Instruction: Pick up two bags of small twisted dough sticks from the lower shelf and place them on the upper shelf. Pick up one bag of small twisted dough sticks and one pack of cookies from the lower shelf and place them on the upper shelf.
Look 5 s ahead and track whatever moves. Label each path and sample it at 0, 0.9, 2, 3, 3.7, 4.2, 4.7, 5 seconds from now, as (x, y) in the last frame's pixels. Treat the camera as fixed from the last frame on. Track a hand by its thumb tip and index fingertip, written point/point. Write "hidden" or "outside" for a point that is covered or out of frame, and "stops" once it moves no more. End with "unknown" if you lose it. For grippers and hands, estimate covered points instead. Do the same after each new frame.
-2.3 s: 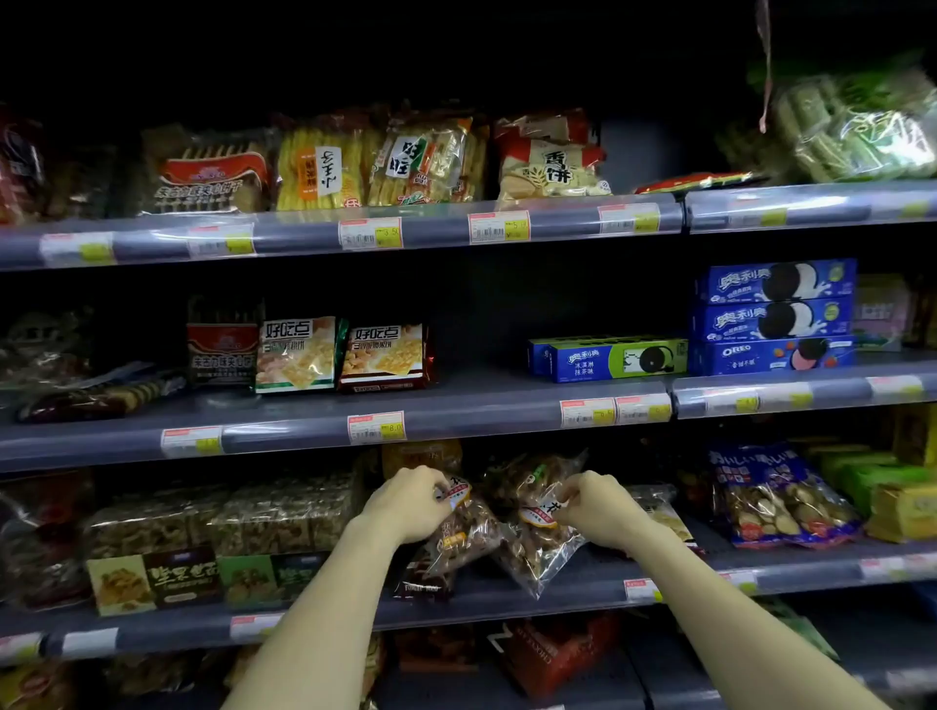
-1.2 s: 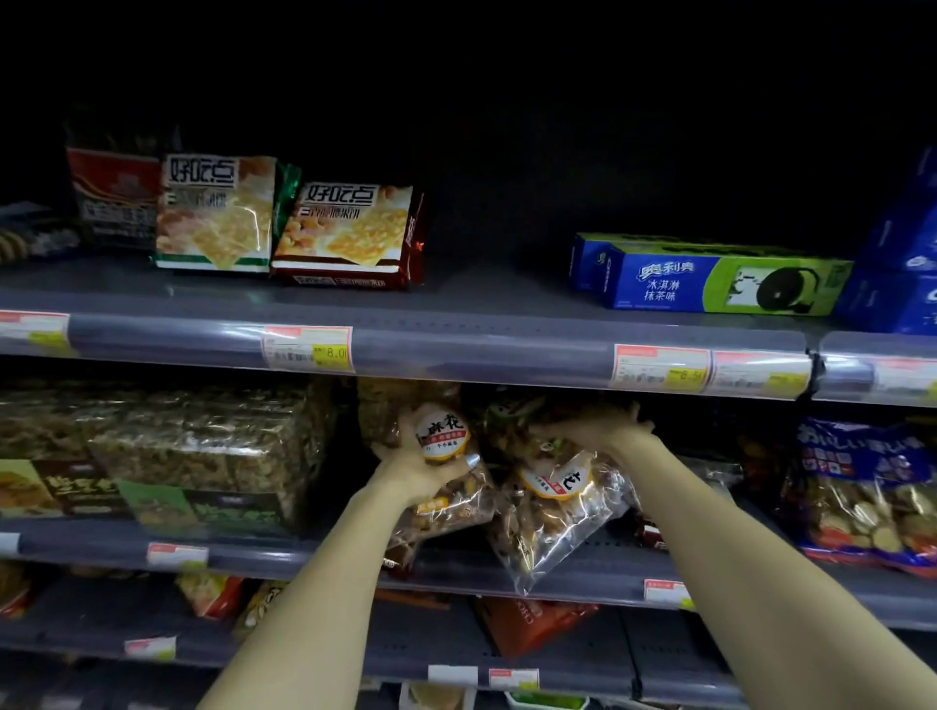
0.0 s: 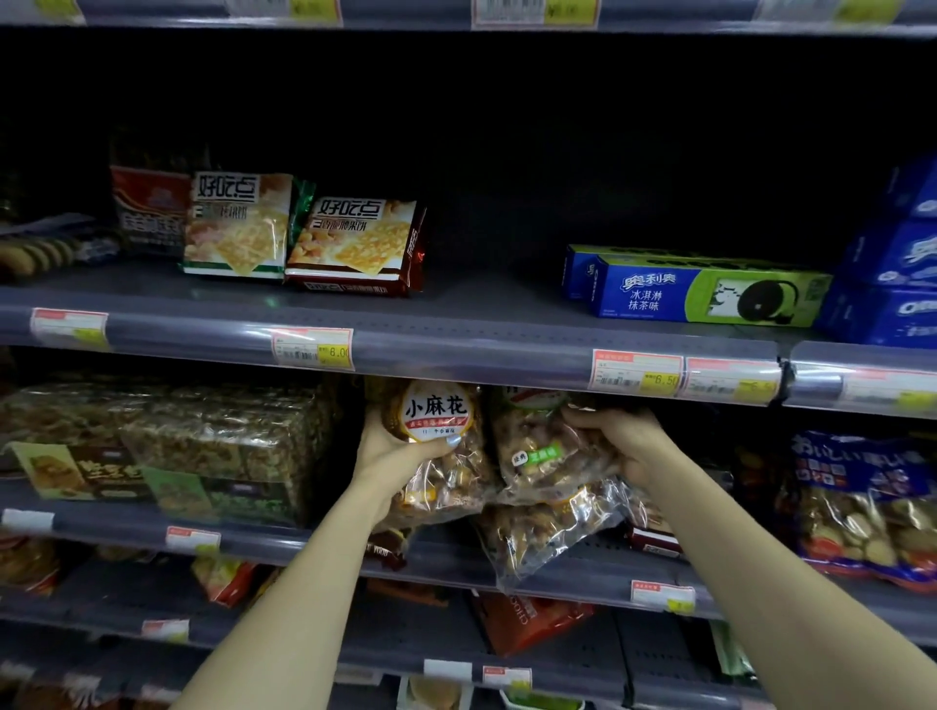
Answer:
orange-label bag of dough twists: (436, 451) (27, 568) outside outside outside outside outside hidden
green-label bag of dough twists: (545, 444) (247, 576) outside outside outside outside outside outside
left hand: (460, 447)/(419, 409) (64, 619)/(32, 479) outside outside outside outside outside outside
right hand: (552, 417)/(570, 414) (237, 645)/(282, 546) outside outside outside outside outside outside/(23, 371)

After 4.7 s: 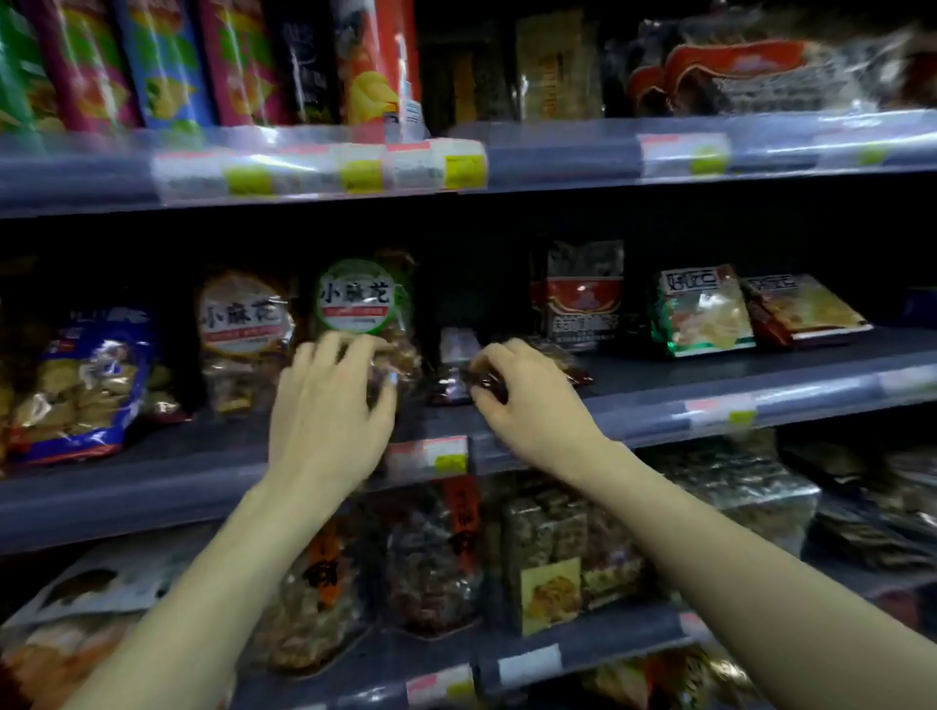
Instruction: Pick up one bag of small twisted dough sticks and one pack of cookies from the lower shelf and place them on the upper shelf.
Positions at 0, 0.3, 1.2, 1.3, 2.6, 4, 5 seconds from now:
orange-label bag of dough twists: (936, 492) (936, 492) (936, 492) outside (916, 502) (898, 500) (897, 533)
left hand: (389, 372)/(379, 341) (733, 500)/(714, 479) outside/(900, 460) outside/(892, 451) outside/(886, 469) outside/(880, 469) outside/(831, 494)
right hand: (474, 382)/(474, 361) (747, 484)/(732, 461) outside outside outside outside outside

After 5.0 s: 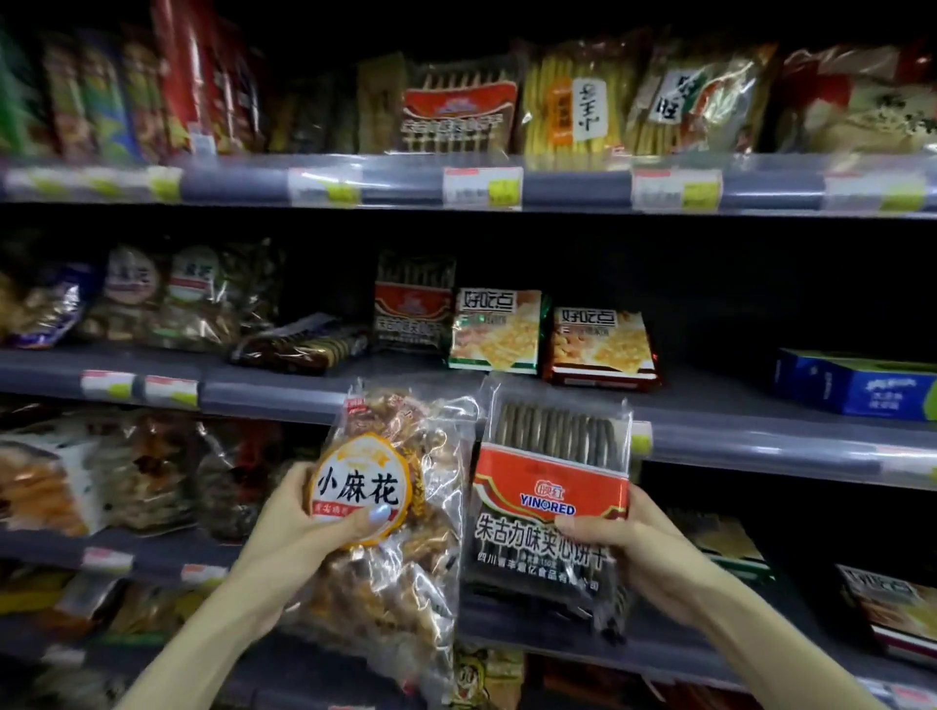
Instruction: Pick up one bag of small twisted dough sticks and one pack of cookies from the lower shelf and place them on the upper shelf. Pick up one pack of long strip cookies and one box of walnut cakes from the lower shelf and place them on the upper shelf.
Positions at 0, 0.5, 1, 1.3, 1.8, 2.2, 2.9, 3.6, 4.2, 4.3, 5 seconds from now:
orange-label bag of dough twists: (388, 527) (256, 366) (217, 334) (228, 314) (234, 304) (185, 303) (85, 294) (98, 296) (86, 297) stops
clear chocolate cookie pack with red band: (549, 505) (415, 348) (415, 306) stops
left hand: (391, 539)/(358, 480) (248, 361)/(211, 338) (215, 325)/(176, 311) (224, 305)/(187, 290) (232, 292)/(199, 277) (181, 294)/(149, 275) (83, 295)/(53, 276) (84, 289)/(56, 243) (114, 300)/(127, 274) (161, 317)/(188, 310) (631, 589)/(633, 574)
right hand: (557, 549)/(550, 489) (405, 357)/(430, 338) (404, 307)/(435, 298) (402, 309)/(434, 295) (426, 315)/(449, 290) (403, 326)/(425, 301) (287, 354)/(331, 363) (313, 365)/(330, 356) (285, 350)/(327, 359) (301, 364)/(333, 349) (715, 634)/(722, 609)

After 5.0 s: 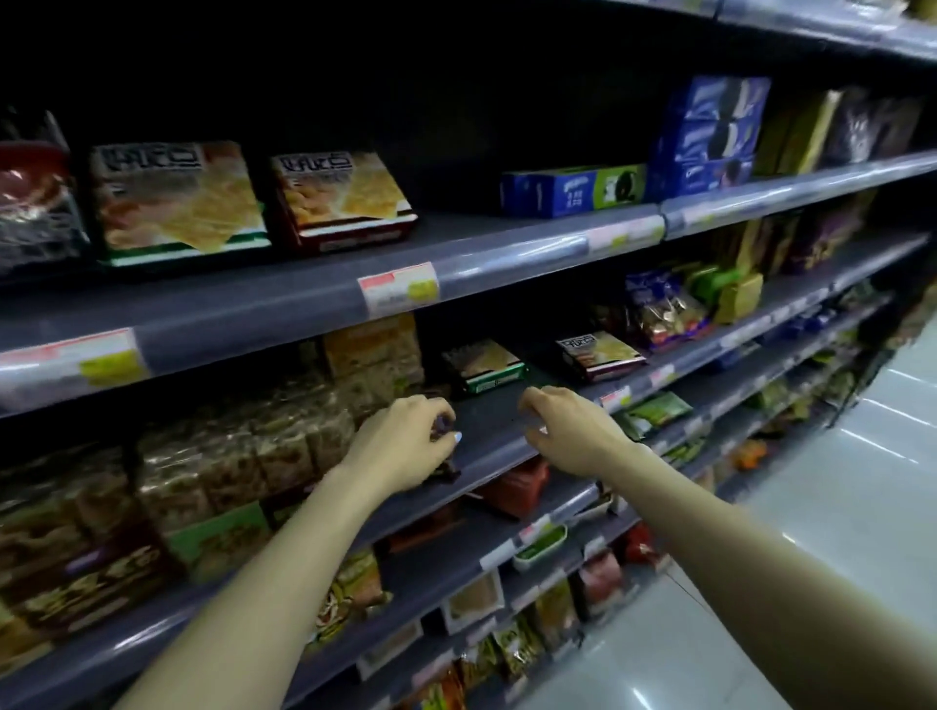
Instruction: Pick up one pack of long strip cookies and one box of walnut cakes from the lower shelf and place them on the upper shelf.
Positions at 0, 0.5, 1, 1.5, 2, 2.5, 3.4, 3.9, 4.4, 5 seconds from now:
long brown pack of sandwich cookies: (441, 444) (430, 440) (433, 443) (437, 441) (464, 442) (374, 510) outside outside outside outside
green-trimmed walnut cake pack: (485, 365) (485, 365) (483, 364) (482, 370) (491, 378) (464, 404) (185, 174) (176, 206) (197, 217) (188, 215)
left hand: (462, 427)/(457, 415) (446, 395)/(412, 391) (461, 407)/(411, 426) (455, 408)/(424, 422) (477, 357)/(458, 371) (390, 484)/(372, 469) outside outside outside outside
right hand: (529, 424)/(525, 404) (540, 380)/(542, 369) (501, 354)/(517, 355) (493, 374)/(504, 369) (515, 370)/(507, 369) (496, 401)/(473, 401) (211, 176)/(244, 155) (192, 216)/(243, 193) (217, 237)/(254, 176) (215, 229)/(235, 157)

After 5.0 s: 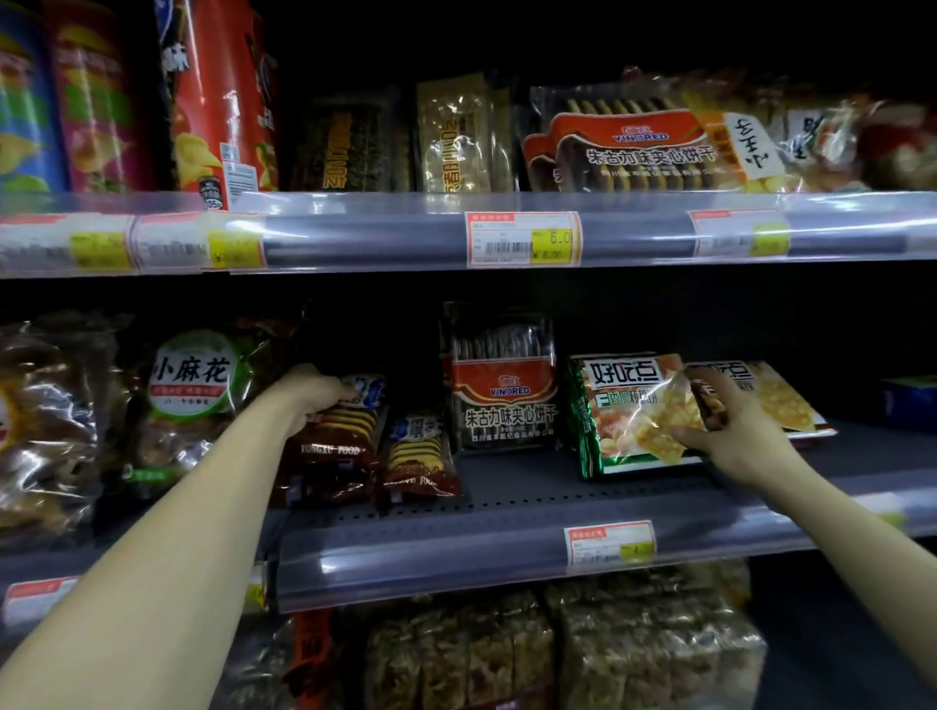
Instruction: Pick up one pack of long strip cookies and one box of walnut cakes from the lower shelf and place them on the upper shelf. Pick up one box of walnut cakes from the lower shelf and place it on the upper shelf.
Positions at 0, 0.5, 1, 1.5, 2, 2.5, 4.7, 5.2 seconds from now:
left hand: (359, 390)/(336, 381) (348, 394)/(325, 390) (345, 396)/(341, 373) (351, 383)/(347, 381) (360, 385)/(350, 384) (403, 362)/(388, 350) outside/(852, 665) (893, 661)/(857, 646)
right hand: (666, 430)/(685, 374) (668, 426)/(683, 369) (681, 426)/(662, 361) (667, 420)/(655, 379) (662, 427)/(657, 384) (661, 432)/(661, 391) outside outside

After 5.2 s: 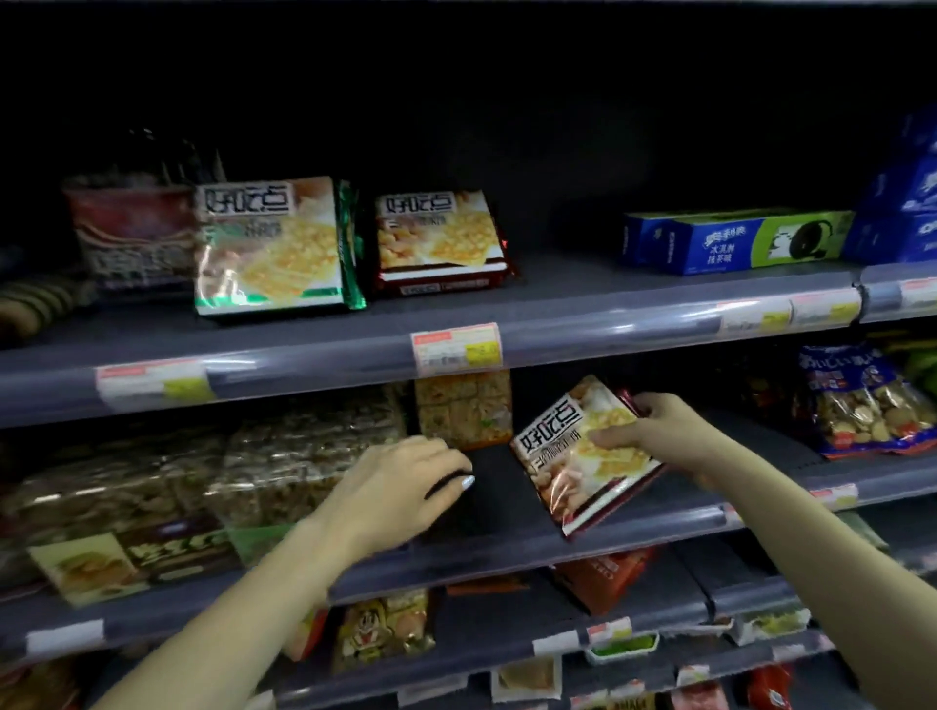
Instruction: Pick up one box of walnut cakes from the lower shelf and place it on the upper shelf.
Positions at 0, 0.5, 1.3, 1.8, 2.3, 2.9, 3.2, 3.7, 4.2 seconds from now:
red-trimmed nut cake pack: (589, 454) (467, 439) (439, 235) (455, 245) (456, 248) (452, 249) (449, 244) (443, 240) (442, 237)
left hand: (469, 474)/(469, 464) (247, 342)/(241, 339) (259, 338)/(254, 341) (258, 335)/(253, 340) (257, 341)/(252, 340) (256, 340)/(255, 341) (256, 337)/(256, 340) stops
right hand: (590, 443)/(604, 424) (472, 413)/(478, 358) (463, 215)/(479, 204) (483, 226)/(503, 216) (486, 228)/(513, 222) (458, 244)/(507, 235) (453, 248)/(507, 229) (459, 239)/(516, 218) (463, 239)/(522, 212)

